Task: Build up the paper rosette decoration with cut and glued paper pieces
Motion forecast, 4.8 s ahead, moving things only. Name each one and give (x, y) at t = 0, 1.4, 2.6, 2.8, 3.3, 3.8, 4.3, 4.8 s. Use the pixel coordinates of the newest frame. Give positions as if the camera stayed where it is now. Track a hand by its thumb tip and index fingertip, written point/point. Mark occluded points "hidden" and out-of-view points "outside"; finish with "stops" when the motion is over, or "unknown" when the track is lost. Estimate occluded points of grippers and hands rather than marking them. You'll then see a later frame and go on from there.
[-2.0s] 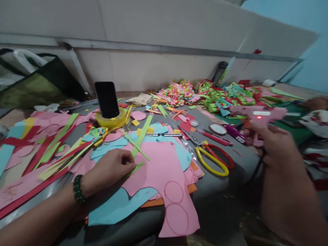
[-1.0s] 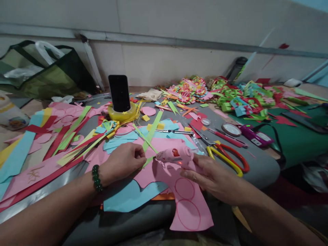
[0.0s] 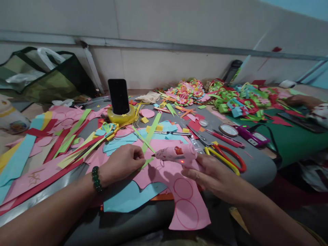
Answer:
pink hot glue gun: (178, 154) (252, 135) (256, 134) stops
small folded green paper piece: (148, 162) (145, 140) (150, 144) (150, 145) (150, 145) (147, 139) (159, 128) (157, 131)
left hand: (145, 160)/(142, 165) (148, 139)/(143, 144) (154, 144)/(155, 140) (153, 144)/(156, 140) (154, 145)/(156, 141) (148, 139)/(145, 143) (97, 117)/(94, 121) (110, 126)/(105, 127)
right hand: (181, 168)/(187, 172) (254, 141)/(257, 144) (153, 137)/(157, 143) (153, 137)/(157, 143) (152, 136)/(157, 143) (146, 148)/(149, 151) (158, 134)/(160, 136) (162, 134)/(162, 137)

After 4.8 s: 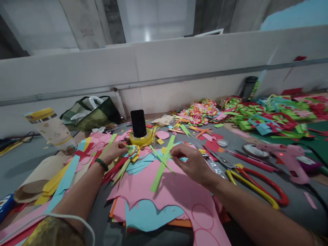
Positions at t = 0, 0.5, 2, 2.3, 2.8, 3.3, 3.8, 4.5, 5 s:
pink hot glue gun: (286, 155) (286, 155) (286, 155) (286, 155) (284, 158) (290, 147) (187, 173) (188, 173) (189, 173)
small folded green paper piece: (169, 154) (185, 142) (159, 189) (159, 209) hidden hidden hidden hidden hidden
multicolored paper rosette with tails: (132, 151) (156, 160) (171, 177) (171, 177) (172, 177) (170, 174) (166, 173) stops
left hand: (130, 149)/(127, 150) (152, 159)/(149, 145) (158, 185)/(154, 189) (158, 201)/(159, 208) (170, 205)/(174, 208) (165, 201)/(167, 207) (164, 203)/(171, 204) (165, 201)/(169, 208) (165, 202)/(169, 208)
right hand: (174, 156)/(174, 159) (188, 146)/(185, 149) (210, 180)/(207, 176) (197, 200)/(195, 201) (285, 165)/(306, 170) (269, 157)/(278, 166) (190, 189)/(194, 190) (190, 189)/(194, 191) (193, 191)/(198, 195)

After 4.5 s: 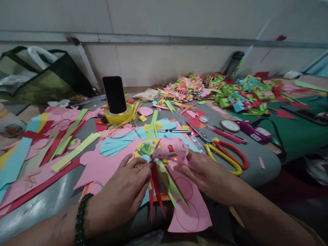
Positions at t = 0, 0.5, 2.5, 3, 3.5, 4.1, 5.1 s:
pink hot glue gun: (173, 150) (175, 150) (260, 137) (262, 134) stops
small folded green paper piece: hidden hidden (138, 158) (150, 150) (146, 148) (149, 150) (146, 151)
left hand: (148, 180)/(152, 186) (148, 180)/(151, 185) (138, 154)/(134, 156) (150, 148)/(145, 152) (148, 150)/(142, 155) (148, 152)/(144, 156) (148, 164)/(145, 163)
right hand: (176, 166)/(178, 166) (178, 168)/(182, 170) (277, 142)/(282, 146) (159, 146)/(160, 146) (155, 147)/(152, 146) (165, 144)/(153, 149) (160, 152)/(153, 158)

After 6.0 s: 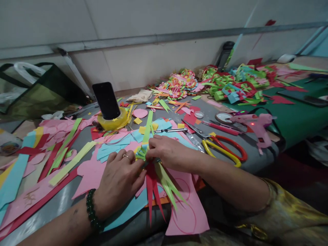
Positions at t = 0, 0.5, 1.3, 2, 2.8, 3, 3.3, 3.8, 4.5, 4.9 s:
small folded green paper piece: (142, 154) (145, 154) (136, 147) (126, 147) stops
multicolored paper rosette with tails: (146, 157) (150, 157) (139, 151) (130, 150) stops
left hand: (143, 168)/(143, 166) (138, 158)/(135, 152) (134, 155)/(137, 141) (119, 137)/(118, 129) (89, 127)/(90, 123) (79, 125)/(79, 120) (40, 123)/(38, 118) (67, 132)/(65, 133) (76, 134)/(78, 137) (76, 131)/(78, 133)
right hand: (157, 152)/(151, 161) (156, 125)/(164, 132) (151, 137)/(150, 132) (169, 112)/(176, 130) (181, 102)/(182, 109) (182, 100)/(181, 109) (179, 101)/(178, 106) (178, 105)/(176, 99) (169, 111)/(175, 103) (170, 111)/(175, 102)

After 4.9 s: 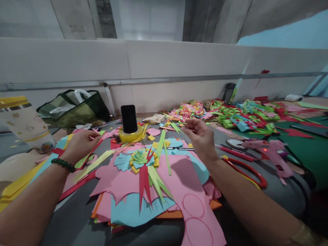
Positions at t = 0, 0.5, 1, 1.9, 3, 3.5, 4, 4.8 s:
left hand: (102, 138)/(101, 140) (102, 138)/(101, 140) (156, 159)/(159, 169) (164, 175)/(154, 181) (151, 159)/(147, 165) (77, 126)/(79, 130) (117, 150)/(122, 152) (121, 145)/(126, 142)
right hand: (182, 127)/(186, 122) (187, 124)/(187, 120) (159, 160)/(161, 148) (156, 176)/(164, 169) (169, 143)/(167, 141) (175, 133)/(173, 128) (170, 137)/(167, 137) (170, 159)/(172, 169)

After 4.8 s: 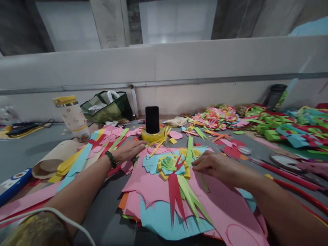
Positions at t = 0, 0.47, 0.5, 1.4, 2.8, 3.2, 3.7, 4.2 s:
small pink paper rectangle: hidden hidden hidden hidden (145, 124) (182, 157) (183, 165) (186, 172)
stack of colored paper sheets: (182, 193) (185, 195) (185, 195) (184, 197) (190, 203) stops
left hand: (145, 145)/(148, 143) (133, 136)/(136, 139) (133, 138)/(135, 140) (138, 148)/(139, 146) (141, 130)/(142, 138) (180, 159)/(176, 169) (183, 164)/(175, 179) (183, 173)/(187, 167)
right hand: (196, 167)/(198, 179) (201, 169)/(195, 174) (201, 169)/(195, 174) (202, 165)/(194, 171) (202, 143)/(198, 146) (191, 161)/(187, 151) (191, 162)/(188, 160) (196, 166)/(188, 159)

